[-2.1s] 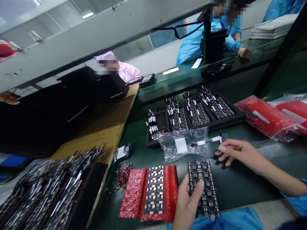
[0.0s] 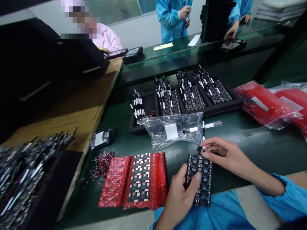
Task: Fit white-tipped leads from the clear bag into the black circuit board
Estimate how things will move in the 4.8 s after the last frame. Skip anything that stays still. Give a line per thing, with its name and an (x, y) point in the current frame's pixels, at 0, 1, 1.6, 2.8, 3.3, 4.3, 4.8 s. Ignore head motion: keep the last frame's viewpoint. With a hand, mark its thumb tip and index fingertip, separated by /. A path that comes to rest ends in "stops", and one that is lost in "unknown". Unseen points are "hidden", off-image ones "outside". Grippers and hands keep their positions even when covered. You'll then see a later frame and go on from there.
black circuit board: (200, 180) (199, 180) (200, 184) (199, 193) (198, 188) (200, 183) (186, 177)
white-tipped black lead: (203, 131) (204, 131) (197, 138) (188, 143) (192, 147) (197, 139) (182, 131)
left hand: (200, 175)/(199, 166) (200, 176)/(199, 166) (199, 172)/(197, 166) (195, 174)/(193, 173) (197, 176)/(196, 174) (200, 178)/(195, 166) (184, 172)/(180, 159)
right hand: (201, 157)/(199, 148) (202, 155)/(199, 147) (201, 161)/(197, 151) (198, 170)/(196, 171) (199, 169)/(199, 172) (199, 161)/(203, 166) unknown

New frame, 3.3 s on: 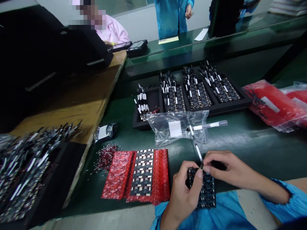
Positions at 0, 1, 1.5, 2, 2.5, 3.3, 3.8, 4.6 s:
black circuit board: (201, 187) (204, 182) (189, 175) (193, 177) (195, 176) (196, 177) (197, 178) (221, 204)
white-tipped black lead: (196, 146) (202, 138) (187, 129) (188, 130) (190, 128) (192, 127) (194, 129) (236, 165)
left hand: (201, 174)/(199, 173) (204, 177)/(199, 165) (187, 170)/(183, 157) (192, 170)/(187, 156) (195, 168)/(191, 156) (198, 169)/(195, 159) (198, 169)/(195, 159) (222, 206)/(227, 186)
right hand: (203, 168)/(203, 171) (203, 161)/(207, 165) unknown

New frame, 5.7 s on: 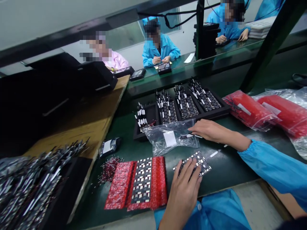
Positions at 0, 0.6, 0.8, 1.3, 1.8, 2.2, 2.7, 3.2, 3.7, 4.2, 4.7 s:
white-tipped black lead: (197, 135) (204, 138) (206, 139) (207, 140) stops
right hand: (193, 133)/(188, 132) (202, 159)/(204, 163) (202, 160)/(204, 164) (203, 160)/(204, 164) (202, 161)/(204, 165) (203, 161)/(204, 164) (203, 162)/(204, 164) (203, 162)/(204, 164) (202, 161)/(205, 164) stops

